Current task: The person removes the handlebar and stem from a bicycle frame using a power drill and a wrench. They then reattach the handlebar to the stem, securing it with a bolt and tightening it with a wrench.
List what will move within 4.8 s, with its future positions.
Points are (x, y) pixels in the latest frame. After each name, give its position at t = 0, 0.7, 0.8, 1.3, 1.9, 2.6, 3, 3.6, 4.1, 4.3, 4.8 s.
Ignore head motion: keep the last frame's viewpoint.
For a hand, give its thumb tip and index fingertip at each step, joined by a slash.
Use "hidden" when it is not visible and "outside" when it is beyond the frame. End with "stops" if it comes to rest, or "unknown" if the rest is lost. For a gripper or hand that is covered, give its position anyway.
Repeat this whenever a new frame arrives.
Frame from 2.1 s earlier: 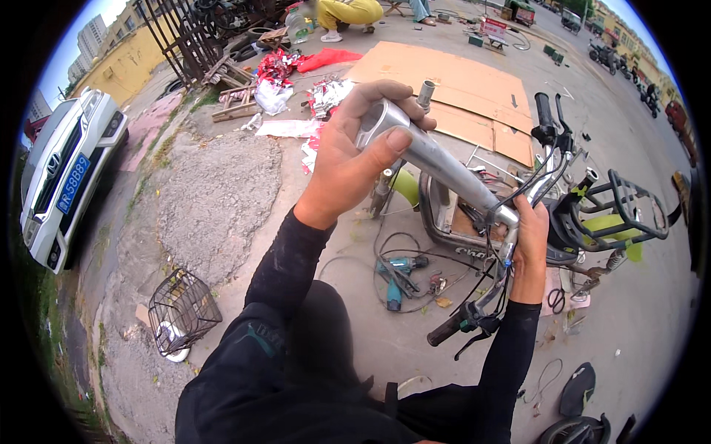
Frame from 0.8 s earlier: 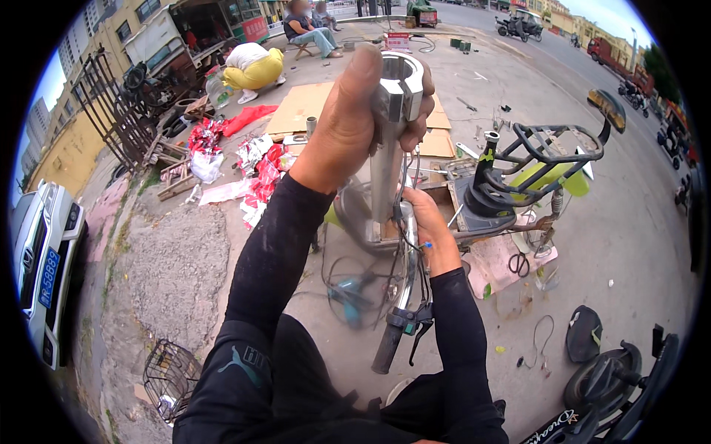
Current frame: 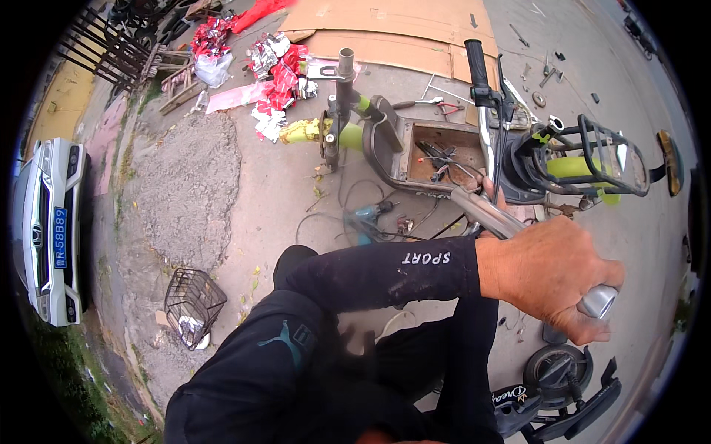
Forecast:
silver handlebar with stem, black grips and cables: (494, 216) (442, 394) outside hidden hidden (55, 80) (95, 28) hidden outside outside outside
right hand: (489, 179)/(480, 180) (360, 279)/(343, 252) (319, 293)/(324, 271) outside (403, 399)/(405, 405) (222, 17)/(235, 25) (267, 69)/(280, 83) (346, 41)/(354, 45) outside outside outside

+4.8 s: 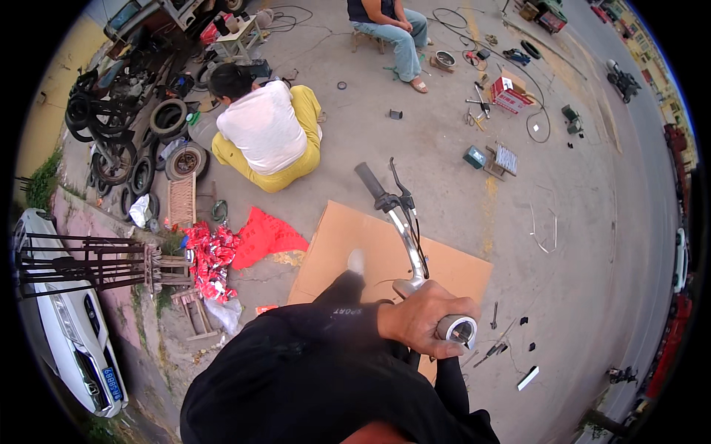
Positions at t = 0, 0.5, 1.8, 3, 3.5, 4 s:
silver handlebar with stem, black grips and cables: (413, 289) (413, 131) outside outside outside outside
left hand: (460, 351)/(472, 322) (491, 101)/(493, 89) outside outside outside outside
right hand: (421, 313)/(422, 310) (424, 184)/(424, 185) outside/(327, 5) outside outside outside

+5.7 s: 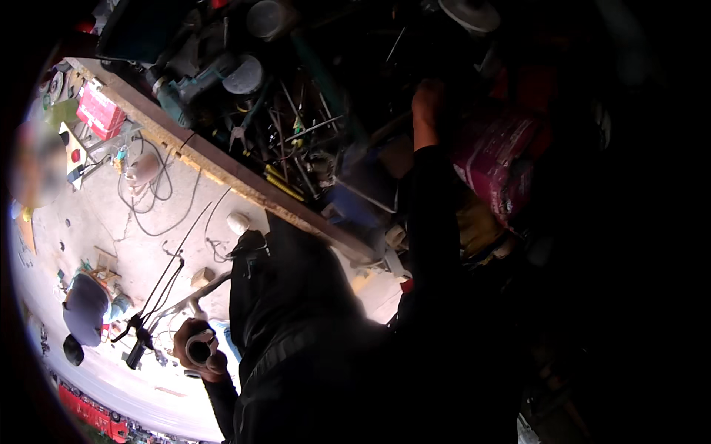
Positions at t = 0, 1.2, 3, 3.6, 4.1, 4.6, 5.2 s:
silver handlebar with stem, black grips and cables: (198, 311) (189, 349) (192, 429) (188, 418) (184, 423) stops
small metal bolt: hidden hidden (186, 436) (172, 418) (177, 425) (176, 422) (184, 427)
left hand: (210, 363)/(196, 328) (175, 373)/(172, 340) (196, 443)/(187, 414) (177, 426)/(172, 411) (182, 428)/(177, 418) (180, 425)/(177, 421) (187, 423)/(181, 422)
right hand: (414, 82)/(418, 78) (359, 48)/(360, 41) (182, 436)/(181, 433) (174, 419)/(168, 415) (181, 424)/(175, 424) (180, 424)/(174, 420) (184, 429)/(184, 424)

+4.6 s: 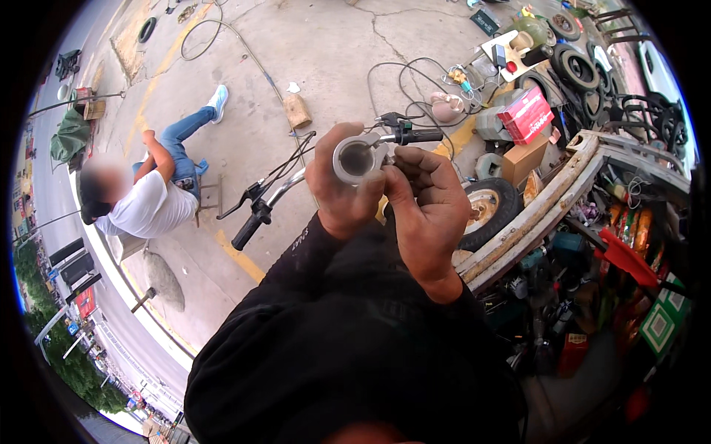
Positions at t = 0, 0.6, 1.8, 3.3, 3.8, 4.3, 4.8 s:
silver handlebar with stem, black grips and cables: (358, 161) (352, 176) (362, 182) (435, 214) (407, 208) (376, 165) (388, 17)
small metal bolt: (389, 160) (375, 177) hidden hidden hidden hidden hidden
left hand: (383, 169)/(350, 125) (367, 182)/(347, 141) (384, 192)/(370, 155) (444, 224)/(446, 180) (422, 220)/(423, 177) (396, 173)/(391, 130) (402, 17)/(382, 6)
right hand: (385, 172)/(396, 155) (376, 179)/(382, 182) (401, 183)/(389, 195) (451, 217)/(435, 217) (429, 213)/(417, 230) (409, 171)/(393, 181) (417, 15)/(412, 32)

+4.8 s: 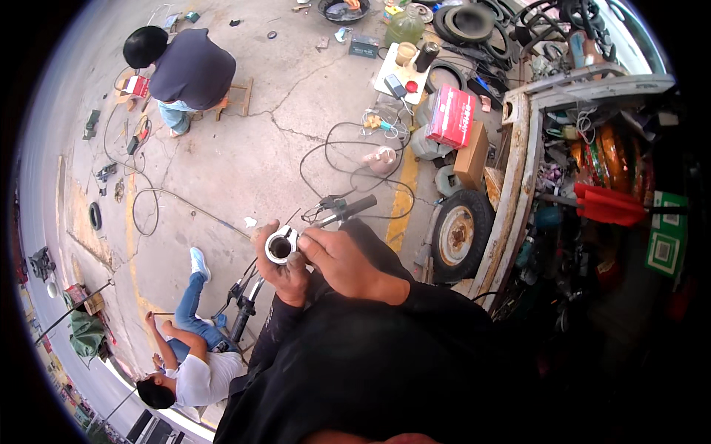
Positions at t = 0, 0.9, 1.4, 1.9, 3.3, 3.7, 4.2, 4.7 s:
silver handlebar with stem, black grips and cables: (284, 246) outside outside outside hidden hidden hidden hidden
left hand: (294, 253)/(271, 223) outside outside outside unknown
right hand: (303, 241)/(311, 255) outside outside outside outside unknown

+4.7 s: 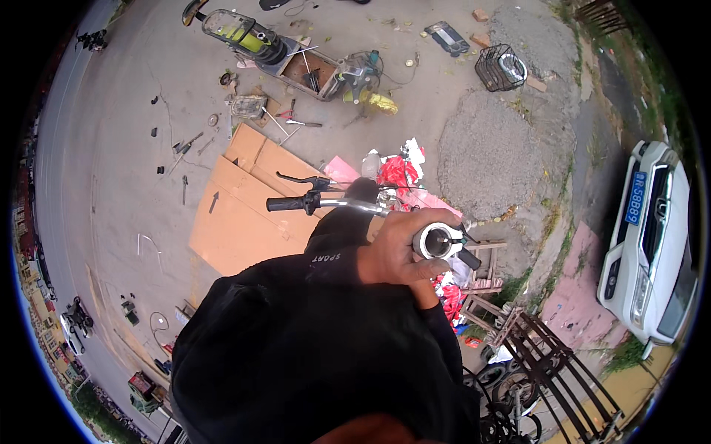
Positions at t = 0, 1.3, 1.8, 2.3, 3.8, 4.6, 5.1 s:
silver handlebar with stem, black grips and cables: (389, 209) outside outside outside (357, 62) stops
left hand: (445, 275)/(450, 223) outside outside outside (356, 58)/(352, 66) (356, 64)/(353, 72) (358, 64)/(355, 74)
right hand: (366, 250)/(377, 223) (442, 18)/(425, 18) outside (332, 8)/(332, 11) (301, 88)/(296, 87) (301, 85)/(303, 86) (304, 89)/(302, 89)

